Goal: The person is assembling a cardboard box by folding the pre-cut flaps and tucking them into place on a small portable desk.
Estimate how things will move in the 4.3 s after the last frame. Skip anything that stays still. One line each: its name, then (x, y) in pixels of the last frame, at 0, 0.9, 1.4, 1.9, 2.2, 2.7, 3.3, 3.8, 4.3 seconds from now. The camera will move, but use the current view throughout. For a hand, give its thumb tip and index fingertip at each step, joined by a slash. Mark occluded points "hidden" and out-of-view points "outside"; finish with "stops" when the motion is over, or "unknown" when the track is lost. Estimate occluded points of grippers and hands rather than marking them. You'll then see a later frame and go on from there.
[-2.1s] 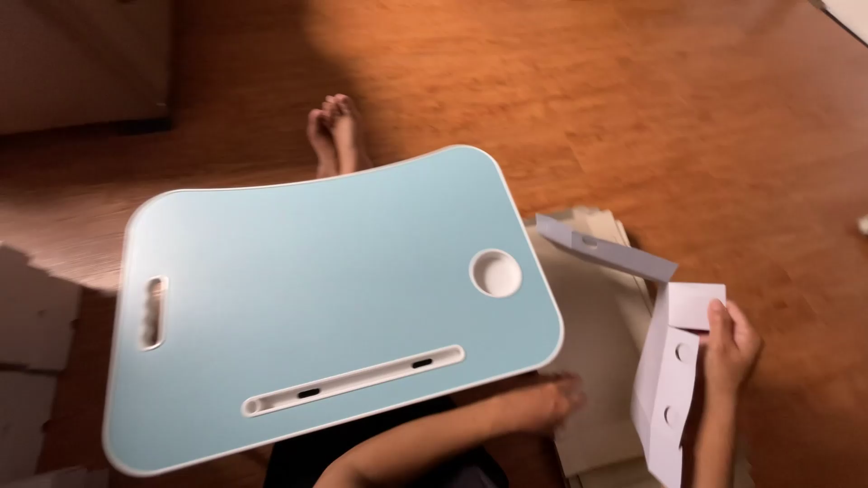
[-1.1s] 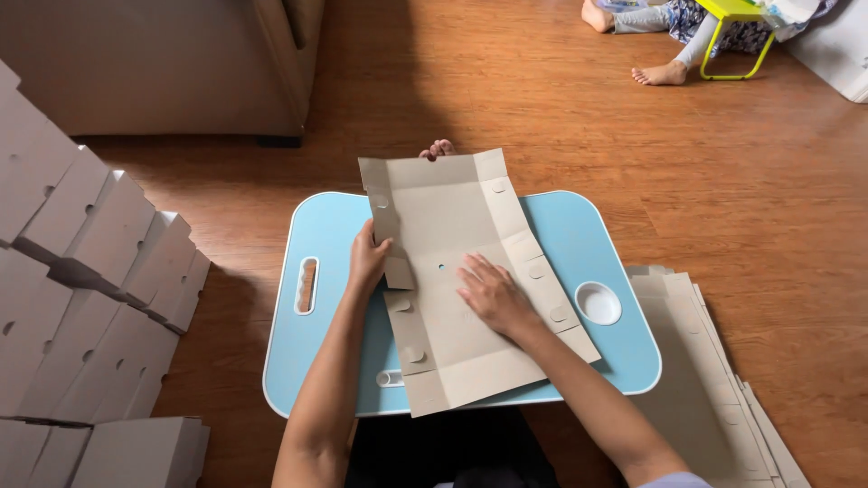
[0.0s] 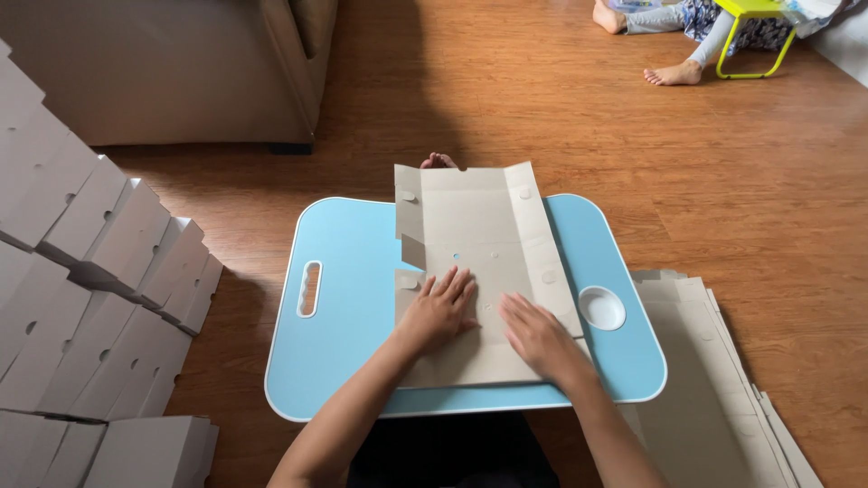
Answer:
pre-cut cardboard box blank: (481, 274) (468, 282) (469, 279) (460, 274) (456, 273) (453, 273) (456, 273) (460, 280) (473, 299)
left hand: (474, 326)/(472, 284) (443, 416)/(434, 390) (424, 378)/(416, 373) (423, 376)/(420, 369) (418, 373)/(415, 362) (454, 399)/(447, 349) (426, 396)/(430, 350) (409, 401)/(420, 364) (413, 416)/(422, 389)
right hand: (508, 331)/(498, 308) (543, 408)/(526, 368) (567, 357)/(566, 336) (449, 437)/(438, 396) (436, 425)/(430, 367) (447, 410)/(450, 364) (493, 395)/(500, 337) (558, 389)/(540, 348) (580, 397)/(569, 376)

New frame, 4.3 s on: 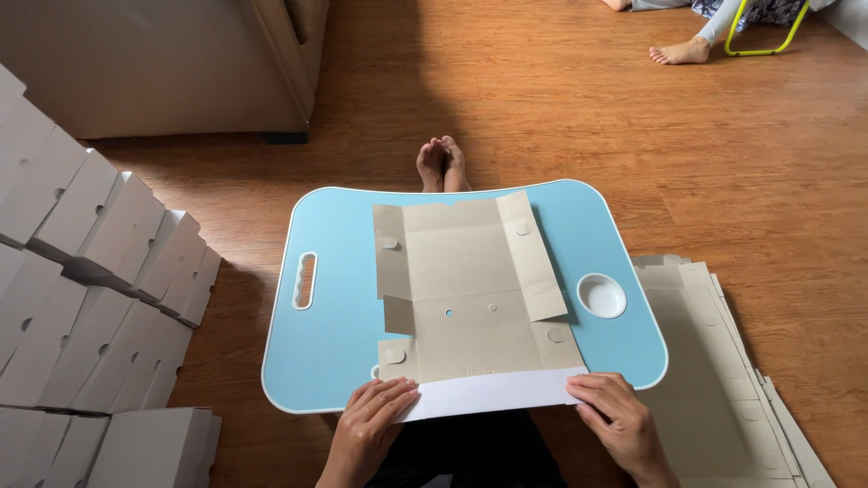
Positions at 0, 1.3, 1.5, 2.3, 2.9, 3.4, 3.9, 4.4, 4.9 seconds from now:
pre-cut cardboard box blank: (473, 306) (464, 292) (465, 294) (465, 286) (463, 285) (466, 277) stops
left hand: (409, 418)/(418, 392) (390, 303)/(376, 277) (394, 307)/(395, 281) (459, 329)/(452, 291) (458, 326)/(454, 290) (459, 264)/(457, 238) (460, 264)/(458, 238) (451, 264)/(448, 231) (452, 266)/(452, 233)
right hand: (577, 410)/(566, 389) (541, 280)/(555, 255) (538, 284)/(552, 261) (462, 311)/(453, 285) (458, 258)/(465, 232) (465, 242)/(470, 218) (467, 228)/(469, 209) (459, 231)/(464, 203) (458, 237)/(465, 198)

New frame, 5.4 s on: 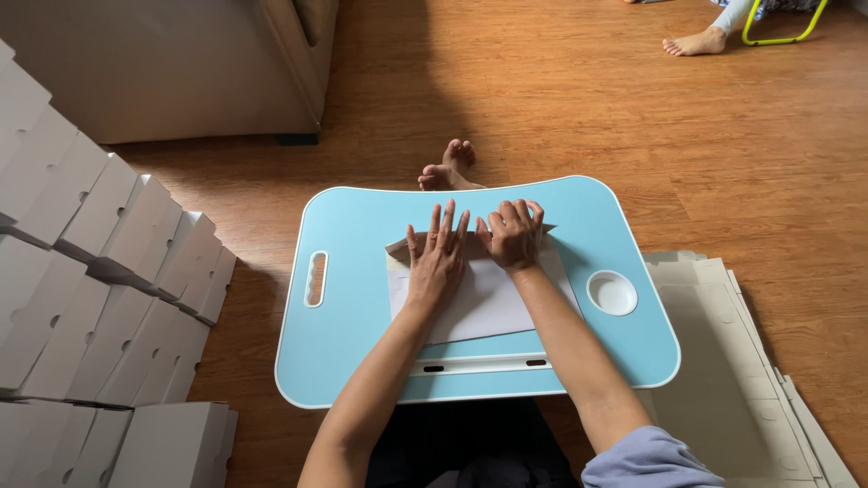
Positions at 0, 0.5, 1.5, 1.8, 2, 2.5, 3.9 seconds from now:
left hand: (455, 254)/(469, 212) (452, 253)/(454, 235) (452, 253)/(440, 226) (438, 248)/(421, 222) (431, 246)/(412, 221) (431, 246)/(412, 222) (420, 244)/(416, 234)
right hand: (473, 217)/(495, 228) (470, 227)/(488, 237) (489, 239)/(498, 219) (509, 234)/(524, 214) (516, 230)/(535, 212) (562, 231)/(549, 204) (536, 227)/(527, 218)

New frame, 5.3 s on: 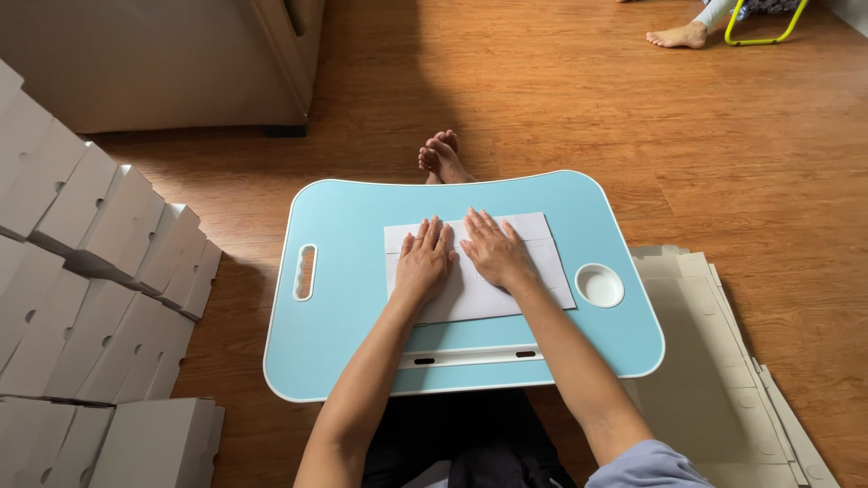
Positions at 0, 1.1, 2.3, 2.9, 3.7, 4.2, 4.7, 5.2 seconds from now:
left hand: (451, 253)/(446, 228) (427, 243)/(419, 218) (470, 256)/(466, 230) (421, 242)/(412, 219) (447, 246)/(447, 216) (445, 248)/(436, 221) (433, 247)/(425, 221) (412, 242)/(406, 224)
right hand: (462, 242)/(466, 219) (435, 247)/(431, 221) (525, 228)/(532, 208) (441, 265)/(442, 239) (479, 241)/(487, 221) (479, 239)/(490, 219) (529, 230)/(541, 212) (547, 229)/(549, 218)

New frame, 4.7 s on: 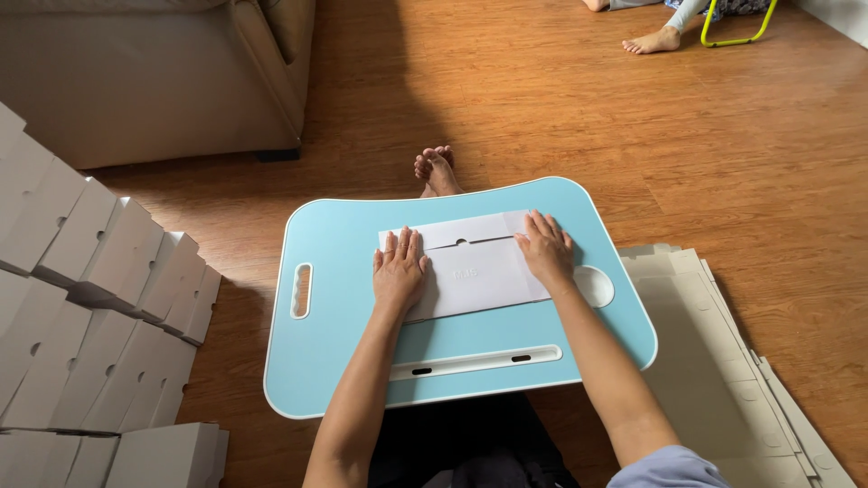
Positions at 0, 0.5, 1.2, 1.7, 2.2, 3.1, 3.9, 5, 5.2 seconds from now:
pre-cut cardboard box blank: (469, 266) (464, 264) (463, 264) (466, 261) (466, 263) (464, 264) (458, 271) (458, 285) (458, 287)
left hand: (424, 257)/(415, 232) (403, 254)/(396, 237) (420, 267)/(402, 243) (428, 286)/(408, 240) (431, 288)/(406, 239) (428, 290)/(405, 228) (393, 284)/(396, 261) (455, 365)/(455, 330) (465, 370)/(454, 330)
right hand: (516, 235)/(527, 217) (533, 233)/(535, 222) (528, 230)/(530, 221) (530, 229)/(533, 217) (529, 233)/(532, 225) (505, 241)/(510, 228) (523, 265)/(526, 252) (484, 364)/(485, 333) (475, 375)/(480, 337)

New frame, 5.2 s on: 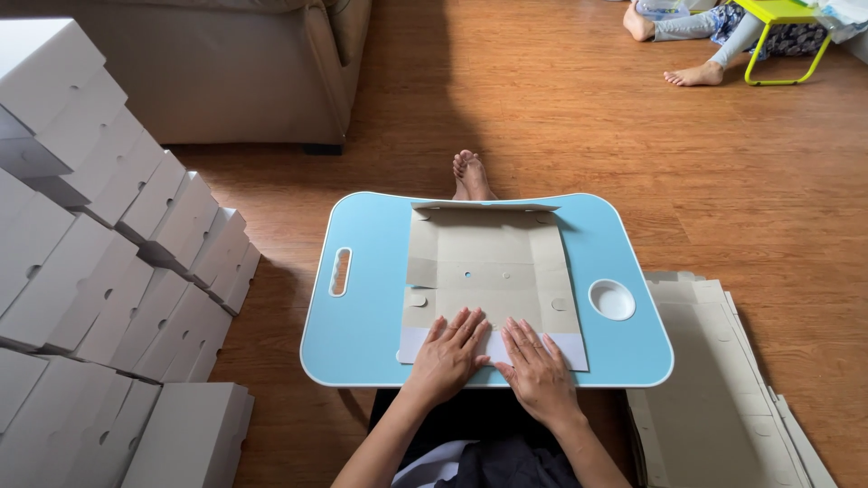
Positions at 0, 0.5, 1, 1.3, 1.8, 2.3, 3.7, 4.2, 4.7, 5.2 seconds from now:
left hand: (489, 358)/(482, 320) (433, 353)/(407, 314) (414, 362)/(409, 342) (405, 360)/(410, 347) (406, 374)/(417, 372) (401, 370)/(406, 345) (400, 368)/(421, 357) (437, 367)/(442, 332) (463, 385)/(468, 355) (490, 412)/(506, 357)
right hand: (496, 365)/(505, 331) (552, 364)/(571, 334) (560, 364)/(583, 327) (584, 367)/(581, 346) (578, 377)/(578, 384) (578, 381)/(566, 367) (573, 369)/(555, 338) (511, 404)/(527, 354) (506, 397)/(503, 362) (512, 396)/(508, 368)

